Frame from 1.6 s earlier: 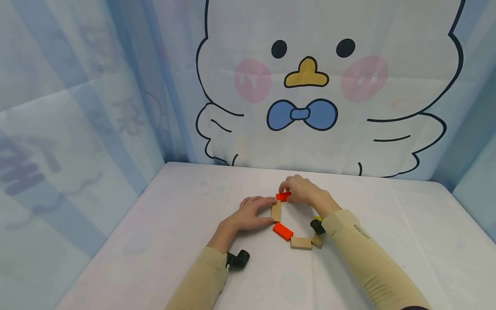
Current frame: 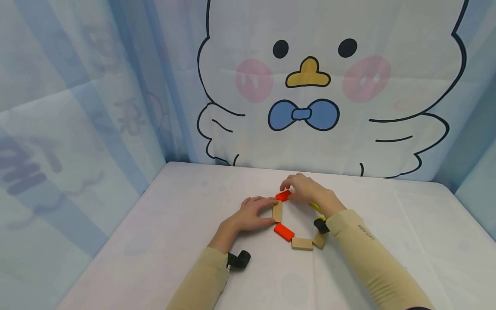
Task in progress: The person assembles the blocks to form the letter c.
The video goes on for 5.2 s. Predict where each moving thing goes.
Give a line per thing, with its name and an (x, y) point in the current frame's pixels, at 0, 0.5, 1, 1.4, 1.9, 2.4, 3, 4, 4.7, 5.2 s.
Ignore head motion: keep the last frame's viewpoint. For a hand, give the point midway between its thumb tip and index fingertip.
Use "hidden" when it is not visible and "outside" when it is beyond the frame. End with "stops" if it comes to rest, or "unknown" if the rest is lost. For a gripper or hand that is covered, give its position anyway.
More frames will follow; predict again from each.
right hand: (285, 195) (293, 193) (297, 194) (301, 196) (302, 196) (302, 193) (299, 192) (298, 192) (301, 190) (312, 192)

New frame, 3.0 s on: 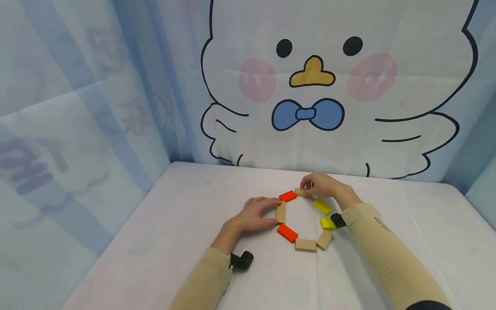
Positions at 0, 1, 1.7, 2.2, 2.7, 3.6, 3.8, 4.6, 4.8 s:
right hand: (303, 192) (302, 193) (305, 191) (316, 192) (320, 197) (322, 207) (321, 207) (320, 202) (320, 201)

